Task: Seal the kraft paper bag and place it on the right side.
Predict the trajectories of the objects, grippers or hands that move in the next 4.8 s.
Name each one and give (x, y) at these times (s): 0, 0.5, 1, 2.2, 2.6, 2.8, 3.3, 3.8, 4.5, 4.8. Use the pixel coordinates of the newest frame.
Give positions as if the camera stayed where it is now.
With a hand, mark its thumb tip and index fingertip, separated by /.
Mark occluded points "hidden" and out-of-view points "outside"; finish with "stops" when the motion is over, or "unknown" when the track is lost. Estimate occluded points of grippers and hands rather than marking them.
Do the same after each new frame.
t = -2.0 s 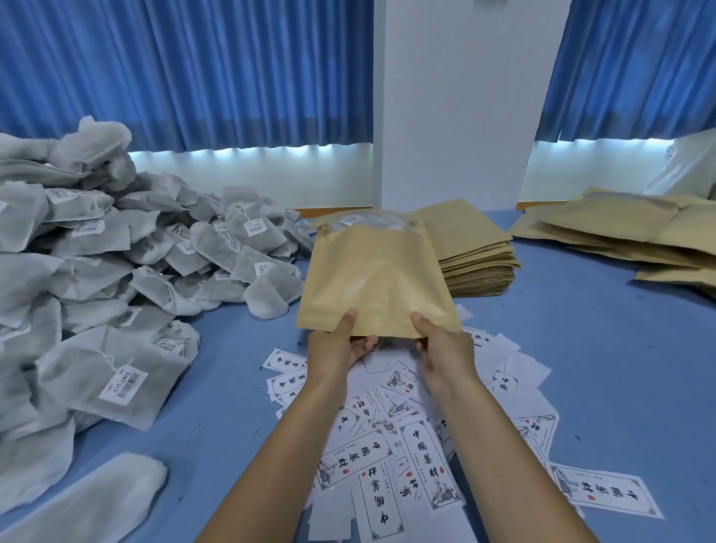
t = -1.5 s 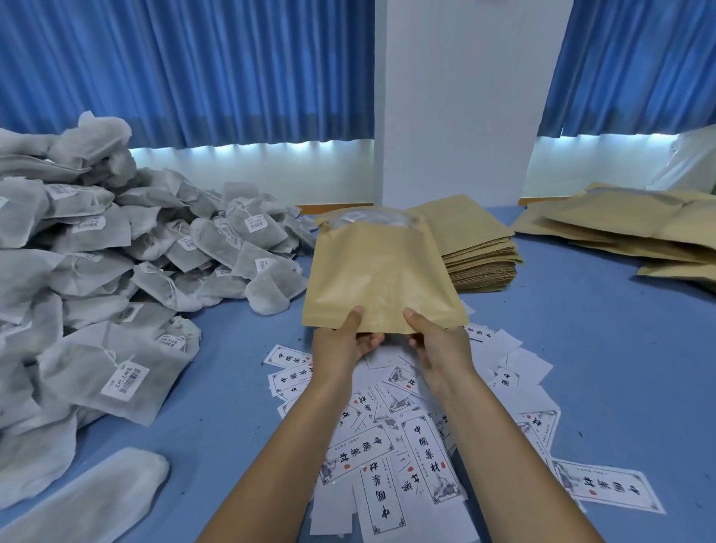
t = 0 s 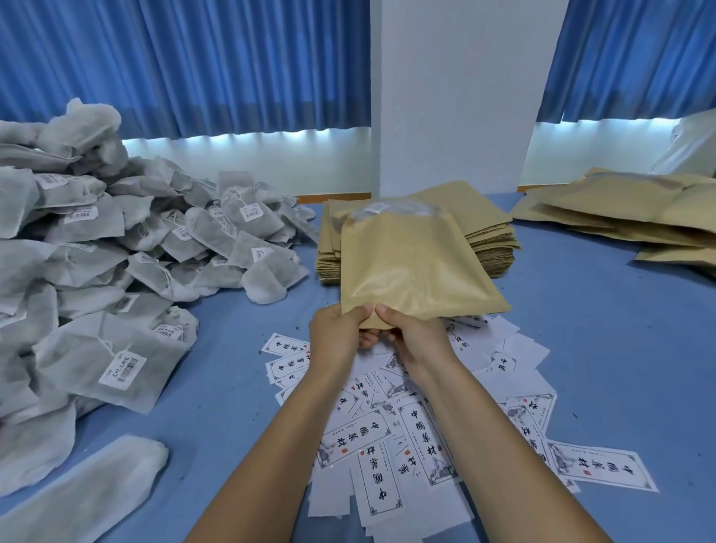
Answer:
kraft paper bag: (412, 266) (398, 263) (395, 262) (386, 267) (415, 257) (518, 234) outside outside stops
kraft paper bag: (461, 204) (461, 204) (461, 204) (461, 204) (461, 204) (461, 204) (461, 204) (461, 204) (461, 204) (430, 218)
left hand: (366, 306)/(372, 315) (346, 297)/(355, 307) (343, 295)/(351, 306) (348, 297)/(356, 311) (338, 305)/(345, 277) (397, 284)/(405, 261) (668, 326)/(687, 322) outside (465, 268)/(442, 226) (407, 273)/(418, 265)
right hand: (375, 310)/(379, 311) (388, 302)/(395, 298) (401, 296)/(408, 291) (462, 295)/(470, 304) (493, 305)/(484, 295) (569, 310)/(573, 302) outside outside (658, 313)/(647, 297) (567, 299)/(554, 288)

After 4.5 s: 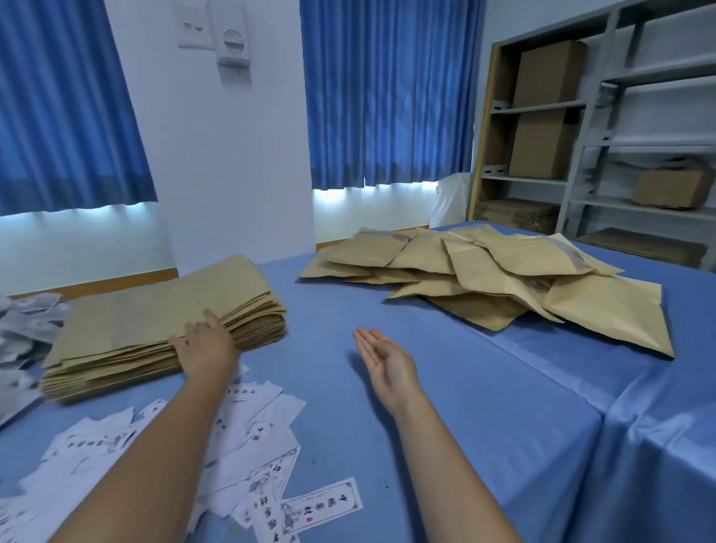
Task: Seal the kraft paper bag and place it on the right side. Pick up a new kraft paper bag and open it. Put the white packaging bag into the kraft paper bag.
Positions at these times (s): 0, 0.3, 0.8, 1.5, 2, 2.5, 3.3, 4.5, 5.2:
kraft paper bag: (162, 308) (178, 311) (198, 331) (161, 340) (158, 342) (165, 330) (151, 339) (235, 292) (236, 313)
left hand: (231, 343)/(200, 308) (160, 367)/(176, 354) (92, 396)/(96, 369) (85, 412)/(89, 394) (67, 414)/(80, 418) (60, 408)/(67, 416) (30, 405)/(29, 426) outside outside
right hand: (372, 346)/(367, 334) (308, 353)/(303, 344) (196, 365)/(194, 369) (100, 403)/(86, 409) (101, 398)/(78, 412) (98, 401)/(80, 414) (88, 414)/(78, 432) (168, 347)/(161, 334) (177, 359)/(174, 351)

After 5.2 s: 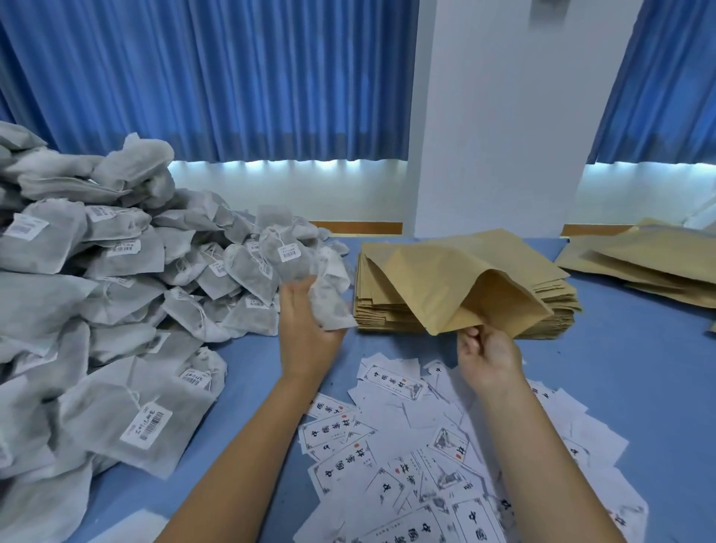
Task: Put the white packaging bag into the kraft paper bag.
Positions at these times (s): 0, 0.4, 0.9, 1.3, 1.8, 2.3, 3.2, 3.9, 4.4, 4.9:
kraft paper bag: (453, 283) (440, 289) (421, 298) (446, 314) (436, 312) (436, 312) (434, 312) (445, 309) (438, 294) (431, 278)
white sachet with barcode tag: (328, 293) (488, 327) (465, 329) (449, 330) (439, 334) hidden hidden hidden hidden hidden
white sachet with barcode tag: (135, 414) (135, 414) (135, 414) (135, 414) (133, 439) (225, 421) (306, 395) (285, 373) (398, 364) (502, 356)
white sachet with barcode tag: (171, 346) (171, 346) (171, 346) (171, 346) (250, 343) (330, 340) (331, 347) stops
white sachet with barcode tag: (204, 371) (204, 371) (204, 371) (204, 371) (267, 381) (336, 392) hidden hidden (273, 360) (273, 360)
left hand: (349, 303)/(319, 281) (487, 342)/(452, 300) (443, 318)/(429, 308) (309, 325)/(289, 307) (202, 392)/(193, 361) (323, 359)/(299, 330) (325, 404)/(309, 348) (267, 339)/(276, 348) unknown

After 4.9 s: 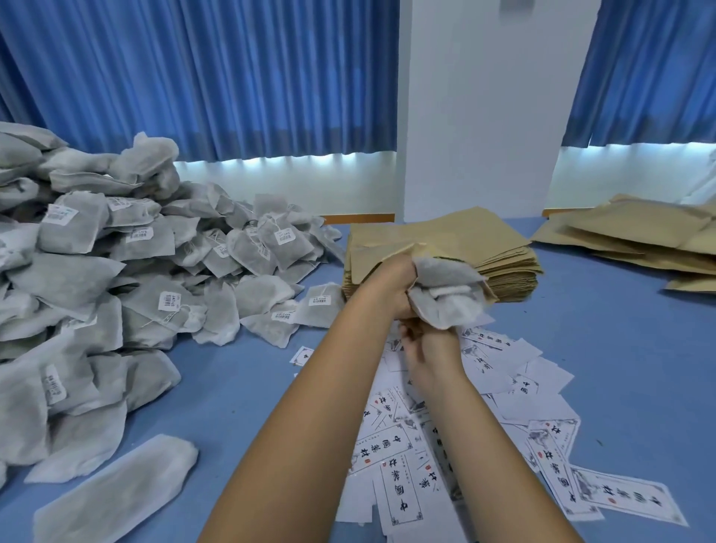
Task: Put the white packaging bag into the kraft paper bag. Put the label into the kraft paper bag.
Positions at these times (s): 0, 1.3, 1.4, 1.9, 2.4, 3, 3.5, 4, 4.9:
kraft paper bag: (403, 244) (409, 266) (412, 266) (418, 264) (416, 256) (409, 267) (390, 264) (391, 270) (393, 276)
white sachet with barcode tag: (450, 293) (414, 273) (415, 274) (420, 273) hidden hidden hidden hidden hidden
printed white paper label: hidden hidden (401, 360) (417, 324) (421, 279) hidden hidden hidden hidden
left hand: (432, 269)/(449, 281) (403, 345)/(405, 344) (413, 366)/(409, 342) (394, 314)/(403, 315) (396, 300)/(401, 300) (404, 303)/(418, 309) (397, 289)/(397, 281) (402, 304)/(412, 292) (390, 308)/(388, 310)
right hand: (410, 302)/(417, 288) (416, 319)/(412, 313) (417, 318)/(415, 312) (421, 316)/(424, 311) (418, 326)/(423, 307) (422, 334)/(430, 325) (406, 337)/(410, 325) (413, 321)/(414, 313) (412, 312)/(414, 305)

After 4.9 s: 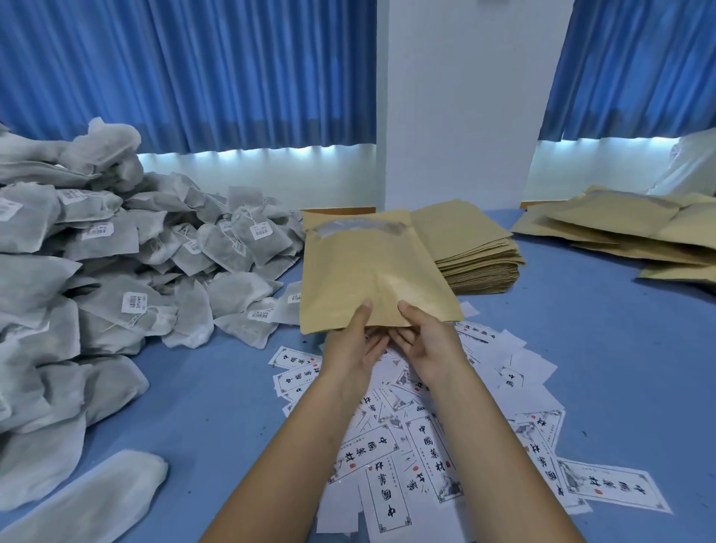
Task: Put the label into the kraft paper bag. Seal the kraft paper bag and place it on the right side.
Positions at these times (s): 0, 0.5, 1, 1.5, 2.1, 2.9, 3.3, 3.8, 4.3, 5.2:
kraft paper bag: (375, 271) (362, 273) (363, 272) (370, 273) (390, 271) (408, 276) (407, 275) (400, 274) (399, 274) (383, 272)
left hand: (372, 303)/(371, 306) (351, 308)/(349, 310) (352, 308)/(349, 311) (362, 307)/(360, 307) (355, 303)/(347, 308) (369, 308)/(369, 315) (364, 306)/(369, 307) (355, 304)/(354, 308) (350, 301)/(350, 306) (330, 298)/(329, 306)
right hand: (396, 307)/(397, 300) (413, 309)/(422, 317) (405, 311)/(415, 324) (404, 308)/(415, 313) (404, 305)/(415, 304) (372, 319)/(379, 314) (383, 313)/(390, 307) (391, 309)/(401, 306) (395, 309)/(408, 309) (416, 302)/(429, 306)

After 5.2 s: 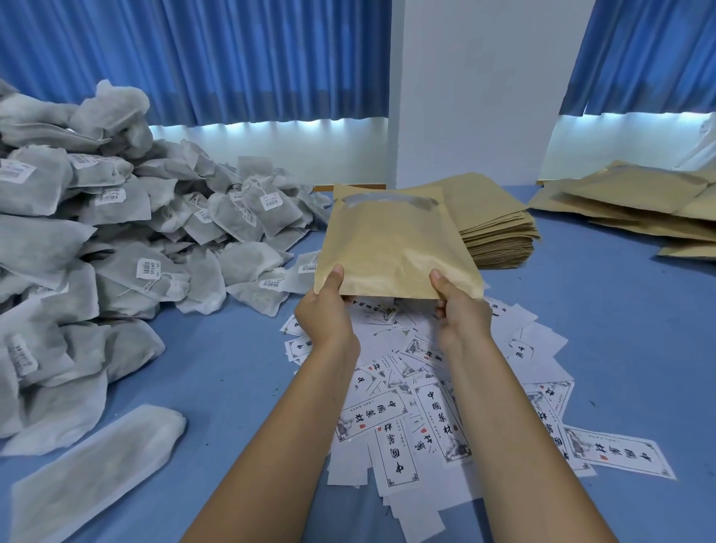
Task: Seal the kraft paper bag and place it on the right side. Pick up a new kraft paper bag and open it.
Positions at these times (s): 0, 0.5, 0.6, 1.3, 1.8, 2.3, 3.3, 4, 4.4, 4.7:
kraft paper bag: (394, 244) (392, 242) (409, 232) outside outside outside hidden hidden hidden hidden
kraft paper bag: (475, 198) (475, 198) (475, 198) (475, 198) (475, 198) (475, 198) (408, 238) (426, 194) (410, 235) (411, 235)
left hand: (341, 267)/(340, 275) (374, 282)/(374, 282) (388, 278)/(383, 273) (713, 318)/outside outside (517, 248)/(502, 203) (386, 279)/(390, 261) (407, 289)/(399, 268) (402, 288)/(396, 269) (395, 286)/(394, 274)
right hand: (427, 273)/(440, 277) (452, 295)/(433, 277) (473, 283)/(448, 261) outside outside (660, 299)/(644, 278) (481, 272)/(489, 282) (423, 268)/(395, 265) (414, 268)/(398, 262) (413, 258)/(398, 256)

